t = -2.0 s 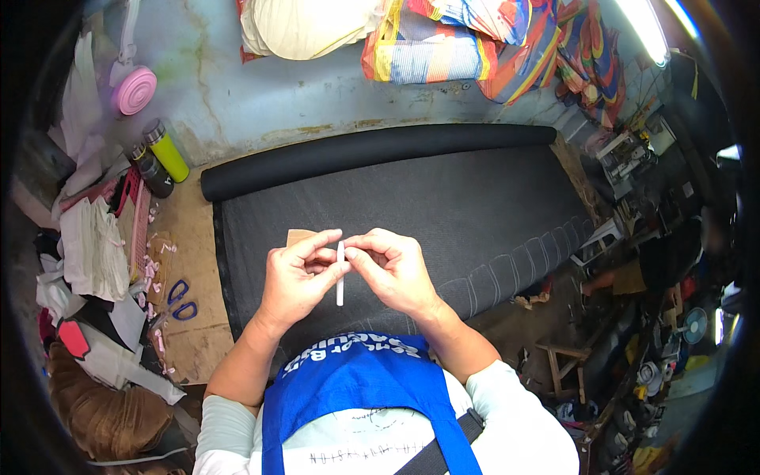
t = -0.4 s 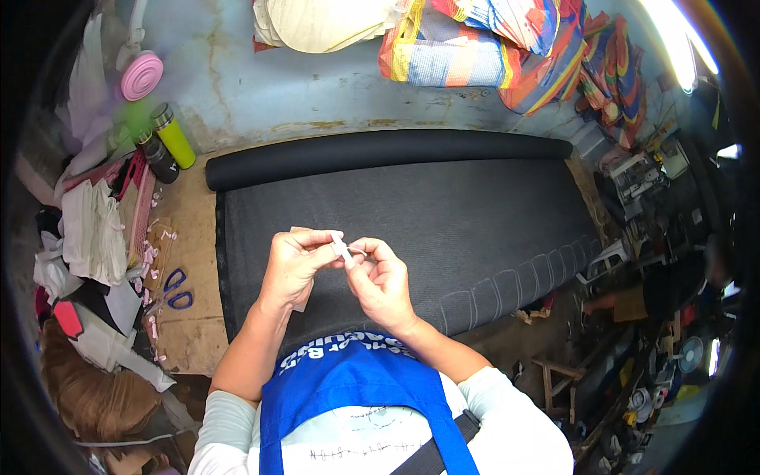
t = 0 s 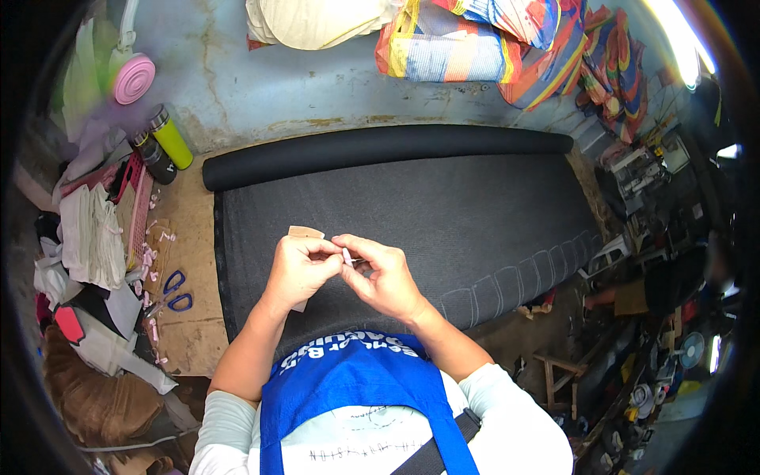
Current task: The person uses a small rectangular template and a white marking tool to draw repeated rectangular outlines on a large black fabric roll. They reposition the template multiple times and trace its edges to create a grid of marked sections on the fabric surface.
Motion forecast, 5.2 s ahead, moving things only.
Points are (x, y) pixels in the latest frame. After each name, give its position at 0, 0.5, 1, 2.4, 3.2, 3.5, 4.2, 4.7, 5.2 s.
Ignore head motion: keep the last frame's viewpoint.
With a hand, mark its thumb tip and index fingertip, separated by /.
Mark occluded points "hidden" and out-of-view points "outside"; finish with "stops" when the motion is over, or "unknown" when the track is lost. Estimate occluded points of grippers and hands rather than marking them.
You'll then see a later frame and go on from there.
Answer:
tan cardboard template: (305, 234) (305, 234) (305, 234) (251, 312) (244, 307) (242, 306) (246, 287) (241, 289) (248, 300)
white marking pencil: (347, 256) (349, 275) (380, 216) (339, 271) (279, 302) (277, 302) (245, 329) (235, 249) (263, 256)
white paper wrapper strip: hidden (339, 261) (306, 223) hidden hidden hidden hidden hidden hidden
left hand: (337, 255)/(342, 251) (326, 271)/(328, 264) (239, 247)/(243, 245) (232, 280)/(234, 270) (240, 309)/(236, 300) (238, 310)/(235, 301) (282, 331)/(273, 313) (266, 320)/(263, 301) (266, 316)/(250, 280)
right hand: (342, 261)/(338, 238) (344, 260)/(344, 256) (376, 198)/(376, 201) (328, 273)/(326, 268) (284, 328)/(268, 305) (283, 328)/(267, 305) (245, 337)/(244, 332) (230, 256)/(233, 256) (257, 258)/(259, 256)

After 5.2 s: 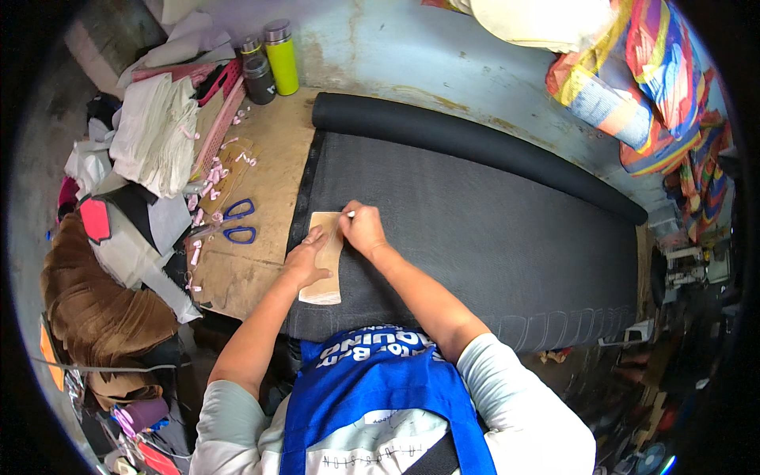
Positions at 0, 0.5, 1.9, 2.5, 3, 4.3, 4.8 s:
tan cardboard template: (325, 258) (323, 255) (321, 256) (316, 228) (340, 165) (339, 165) (337, 158)
white marking pencil: (350, 215) (327, 314) (398, 204) (456, 145) (426, 201) (450, 207) (576, 423)
left hand: (328, 277)/(324, 234) (325, 276)/(322, 233) (336, 282)/(314, 236) (327, 246)/(299, 205) (351, 173)/(327, 145) (347, 176)/(322, 162) (348, 184)/(341, 173)
right hand: (344, 216)/(346, 214) (326, 318)/(328, 311) (393, 198)/(388, 205) (456, 139)/(454, 133) (425, 194)/(423, 190) (450, 198)/(442, 197) (581, 420)/(576, 423)

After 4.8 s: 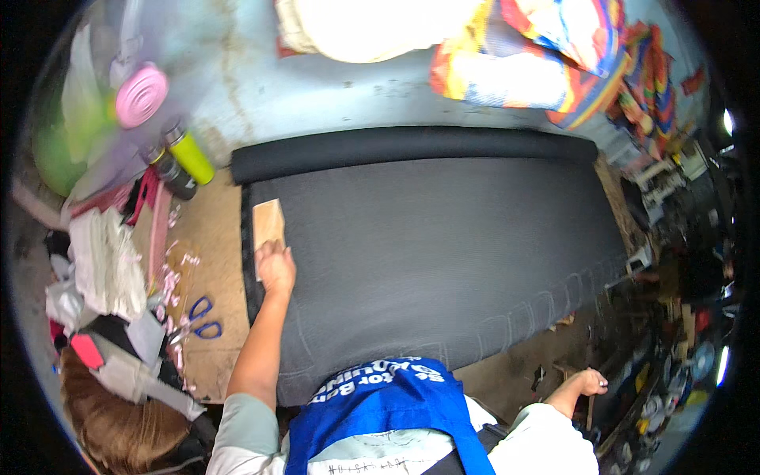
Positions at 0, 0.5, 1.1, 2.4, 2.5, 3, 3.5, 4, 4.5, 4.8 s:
white marking pencil: (601, 382) (567, 348) (389, 279) (458, 366) hidden hidden hidden hidden hidden hidden
left hand: (288, 250)/(278, 241) (301, 261)/(278, 248) stops
right hand: (605, 378)/(602, 382) (561, 342)/(565, 340) (380, 285)/(378, 273) (439, 373)/(447, 374) (451, 395)/(456, 396) (453, 349)/(457, 354) (457, 348)/(459, 355) (458, 353)/(459, 360) (455, 358)/(455, 365) (454, 361)/(454, 369)

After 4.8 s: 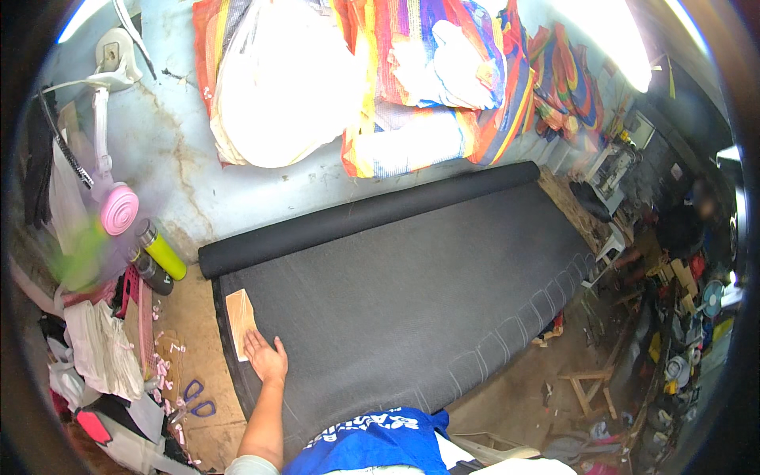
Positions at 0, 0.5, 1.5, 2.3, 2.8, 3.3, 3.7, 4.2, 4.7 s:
white marking pencil: hidden hidden hidden (265, 325) (236, 332) (238, 284) (256, 300) (255, 362) (275, 342)
left hand: (275, 340)/(252, 332) (274, 339)/(251, 331) (279, 338)/(255, 331) (282, 343)/(264, 333) (284, 346)/(270, 337) (262, 340)/(254, 324) (262, 339)/(254, 321) stops
right hand: (444, 403)/(446, 410) (444, 409)/(445, 416) (459, 445)/(464, 452) (260, 330)/(259, 329) (239, 341)/(238, 339) (237, 288)/(238, 288) (254, 302)/(255, 301) (250, 363)/(250, 361) (271, 347)/(271, 345)

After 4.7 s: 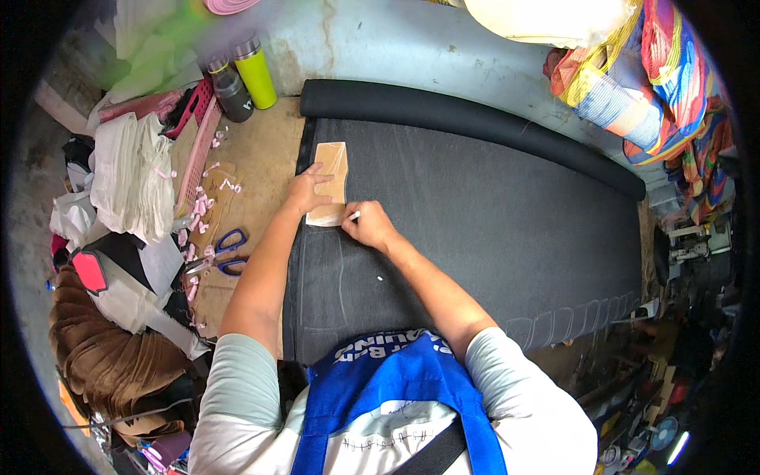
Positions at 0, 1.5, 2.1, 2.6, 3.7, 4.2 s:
white marking pencil: (354, 216) (393, 234) (391, 245) (359, 263) (414, 276) (401, 267)
left hand: (331, 203)/(332, 177) (178, 202)/(175, 208) (368, 267)/(367, 252) (354, 265)/(338, 232) (370, 264)/(382, 261) (376, 256)/(386, 248)
right hand: (346, 220)/(346, 217) (384, 231)/(384, 220) (457, 207)/(417, 213) (376, 283)/(377, 273) (414, 283)/(413, 258) (410, 285)/(406, 257)

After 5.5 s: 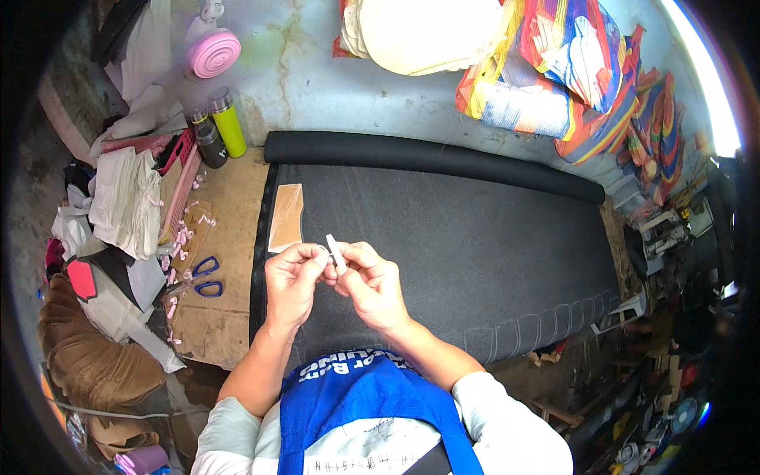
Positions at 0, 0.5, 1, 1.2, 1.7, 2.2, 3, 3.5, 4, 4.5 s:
white marking pencil: (336, 254) (341, 258) (345, 250) (341, 264) (349, 284) (363, 291) (325, 298) (351, 308) (372, 285) (359, 249)
white paper wrapper strip: hidden hidden hidden hidden (329, 295) (330, 300) (298, 295) (323, 305) (331, 298) (301, 251)
left hand: (318, 251)/(327, 255) (325, 246)/(332, 246) (336, 246)/(342, 244) (332, 260)/(333, 256) (323, 303)/(322, 297) (300, 315)/(301, 311) (273, 296)/(277, 297) (306, 317)/(308, 320) (305, 330)/(306, 332) (253, 288)/(252, 288)
right hand: (338, 269)/(329, 246) (342, 265)/(335, 247) (344, 263)/(342, 239) (340, 266)/(334, 246) (335, 285)/(335, 286) (360, 271)/(359, 270) (322, 297)/(316, 289) (338, 293)/(336, 296) (360, 268)/(360, 271) (356, 225)/(348, 227)

